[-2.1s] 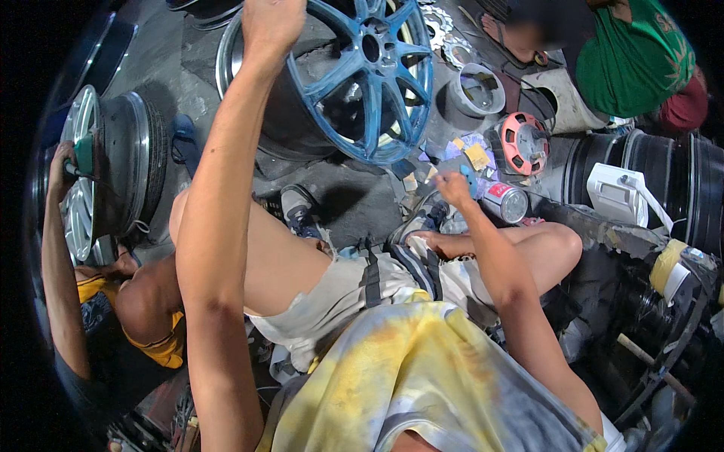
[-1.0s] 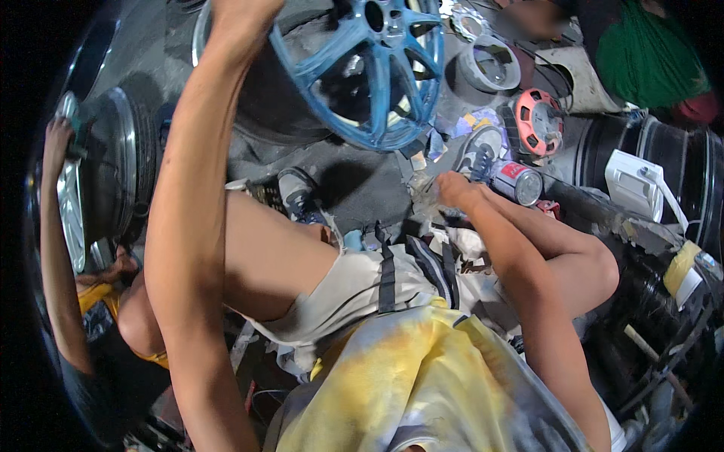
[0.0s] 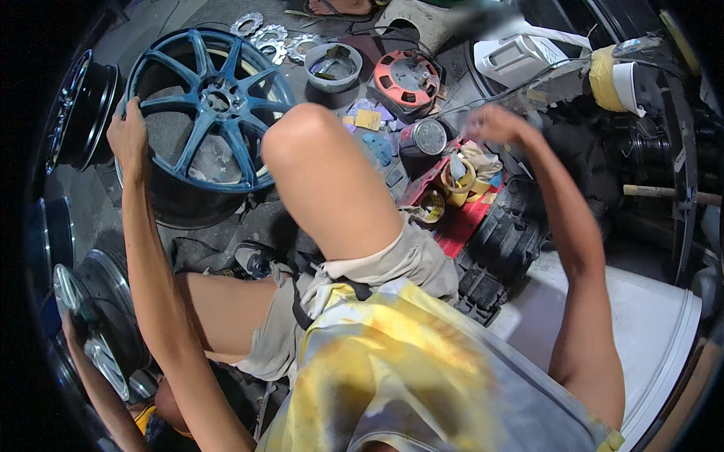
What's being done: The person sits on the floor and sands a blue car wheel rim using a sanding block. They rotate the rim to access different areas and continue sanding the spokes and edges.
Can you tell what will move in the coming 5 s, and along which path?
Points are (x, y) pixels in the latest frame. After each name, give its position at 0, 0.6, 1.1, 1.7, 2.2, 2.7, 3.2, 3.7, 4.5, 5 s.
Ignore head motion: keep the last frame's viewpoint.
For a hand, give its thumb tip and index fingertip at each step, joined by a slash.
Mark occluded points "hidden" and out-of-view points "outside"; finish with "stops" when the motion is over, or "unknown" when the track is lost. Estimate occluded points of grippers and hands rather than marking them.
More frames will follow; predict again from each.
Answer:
blue car wheel rim: (209, 113) (191, 138) (189, 151) (205, 134) (204, 133) (204, 136) (199, 143) (197, 144) (201, 139) (203, 137)
pale lilac sandpaper piece: hidden (474, 149) (343, 106) (478, 35) (470, 158) (414, 134) (374, 120) (396, 126) (396, 126) hidden
left hand: (131, 98)/(128, 100) (129, 122)/(125, 116) (138, 103)/(139, 106) (126, 120)/(120, 116) (120, 129)/(114, 140) (118, 134)/(117, 143) (108, 151)/(105, 157) (103, 159)/(98, 152) (107, 150)/(105, 146) (125, 134)/(122, 136)
right hand: (467, 130)/(468, 127) (476, 139)/(478, 135) (355, 96)/(354, 88) (479, 28)/(480, 19) (468, 156)/(467, 151) (412, 145)/(416, 141) (374, 129)/(374, 118) (381, 153)/(382, 147) (423, 235)/(425, 232) (468, 168)/(464, 165)

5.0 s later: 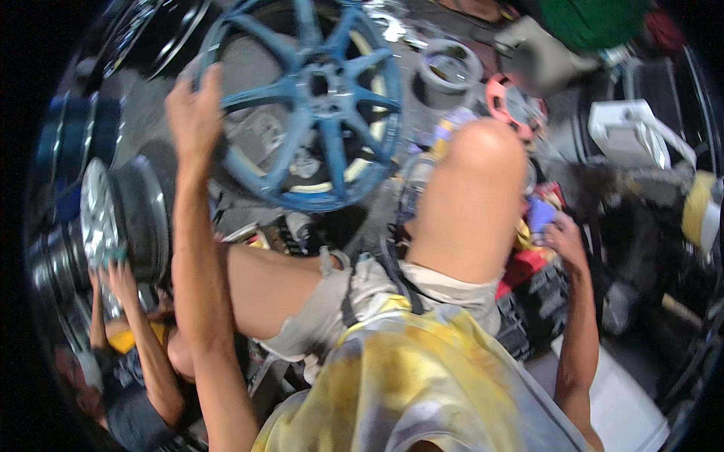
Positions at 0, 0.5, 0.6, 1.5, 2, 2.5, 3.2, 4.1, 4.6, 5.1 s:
blue car wheel rim: (303, 99) (284, 112) (283, 114) (279, 119) stops
purple sanding block: (541, 215) (504, 117) (433, 141) (368, 128) (376, 178) (373, 168) (371, 168) (371, 172) (367, 166) (368, 152)
left hand: (211, 69)/(207, 68) (226, 38)/(232, 31) (230, 35)/(237, 30) (227, 37)/(234, 34) (228, 35)/(236, 33) stops
right hand: (545, 224)/(541, 218) (497, 128)/(494, 114) (423, 149)/(427, 139) (344, 129)/(369, 135) (358, 177)/(374, 177) (365, 164)/(368, 165) (356, 161)/(374, 170) (358, 164)/(376, 171) (358, 166)/(375, 172) (358, 157)/(376, 163)

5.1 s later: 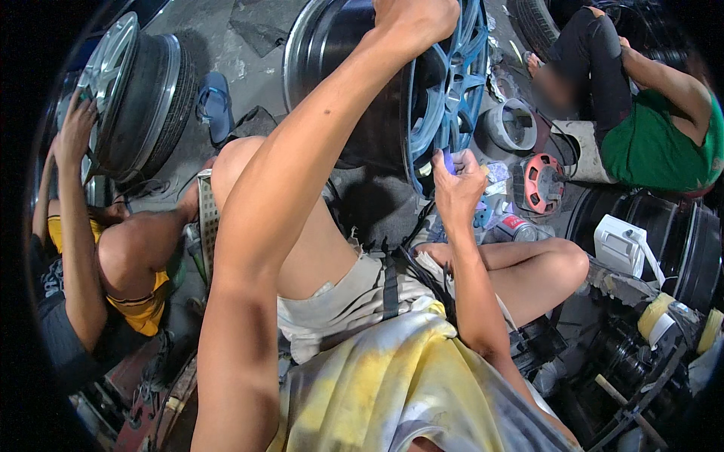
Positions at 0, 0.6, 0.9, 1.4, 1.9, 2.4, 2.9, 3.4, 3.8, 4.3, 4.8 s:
blue car wheel rim: (405, 88) (404, 87) (402, 89) (403, 88) (402, 87) (405, 85) (405, 84) (407, 81) (415, 75) stops

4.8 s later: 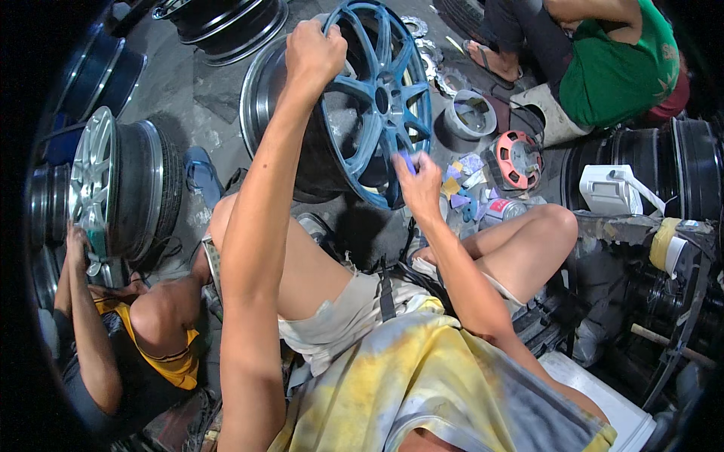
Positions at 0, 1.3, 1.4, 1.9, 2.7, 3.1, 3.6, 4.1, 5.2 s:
purple sanding block: (407, 163) (453, 179) (435, 190) hidden hidden hidden hidden hidden hidden
left hand: (333, 24)/(322, 29) (343, 17)/(342, 14) (340, 18)/(339, 15) (338, 18)/(338, 14) (336, 24)/(337, 28) (330, 23)/(330, 24) (330, 21)/(330, 21) (330, 20)/(331, 19) (323, 21)/(325, 20)
right hand: (395, 163)/(406, 177) (447, 167)/(454, 180) (436, 178)/(444, 188) (459, 208)/(461, 199) (393, 196)/(378, 186) (389, 187)/(385, 180) (388, 187)/(379, 176) (388, 184)/(379, 169) (402, 205)/(392, 188)

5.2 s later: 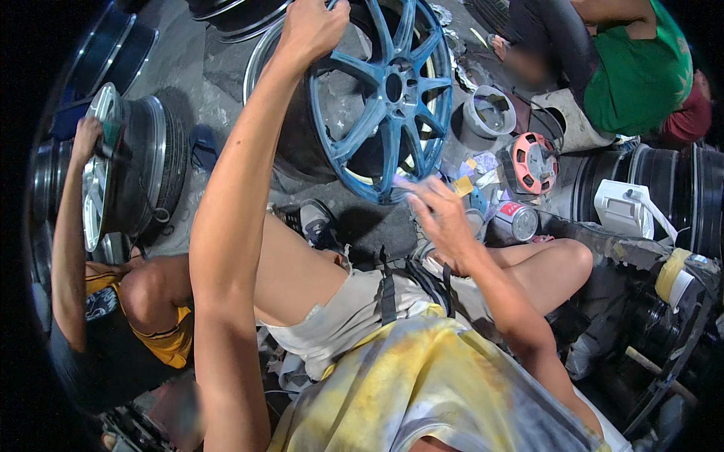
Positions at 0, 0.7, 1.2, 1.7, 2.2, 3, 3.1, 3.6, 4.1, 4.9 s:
small folded purple sandpaper: (402, 183) (383, 203) (419, 222) (404, 194) (396, 190) (403, 183) (384, 206) (403, 183) (406, 182) (387, 194)
left hand: (341, 2)/(344, 0) (346, 13)/(344, 5) (338, 8)/(337, 2) (317, 13)/(310, 2) (327, 16)/(323, 11) (320, 14)/(313, 2) (319, 17)/(312, 6) (327, 15)/(325, 10) (333, 11)/(332, 7) (329, 9)/outside
right hand: (411, 203)/(402, 185) (394, 212)/(390, 209) (421, 226)/(420, 219) (407, 197)/(407, 183) (395, 198)/(396, 197) (400, 195)/(399, 192) (391, 204)/(391, 200) (411, 195)/(405, 187) (408, 196)/(408, 194) (398, 199)/(401, 198)

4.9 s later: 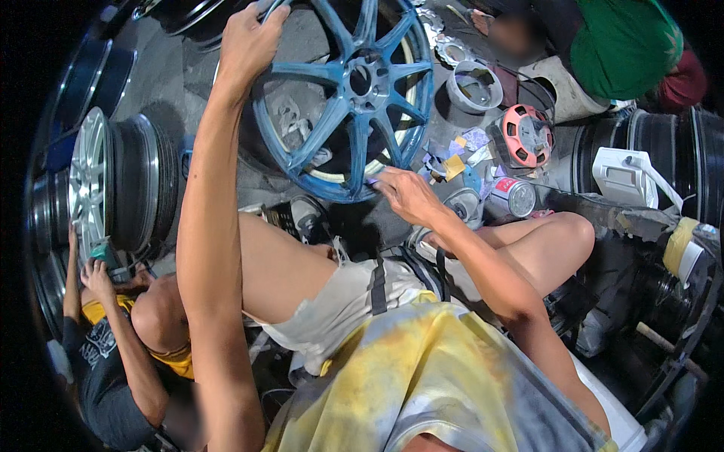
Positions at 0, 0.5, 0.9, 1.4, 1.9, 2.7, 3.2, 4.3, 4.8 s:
small folded purple sandpaper: (372, 181) (365, 195) (385, 183) (364, 196) (391, 176) (397, 161) (383, 170) (392, 170) (383, 175)
left hand: (286, 8)/outside (278, 8)/outside (279, 8)/(278, 0) (287, 10)/(282, 3) (284, 9)/outside (256, 12)/(251, 13) (261, 12)/(256, 12) (269, 9)/(265, 3) (272, 9)/(268, 4)
right hand: (384, 185)/(387, 184) (380, 198)/(376, 188) (390, 187)/(390, 184) (377, 201)/(380, 203) (389, 189)/(393, 192) (401, 174)/(398, 169) (383, 187)/(378, 181) (397, 180)/(391, 174) (395, 184)/(390, 179)

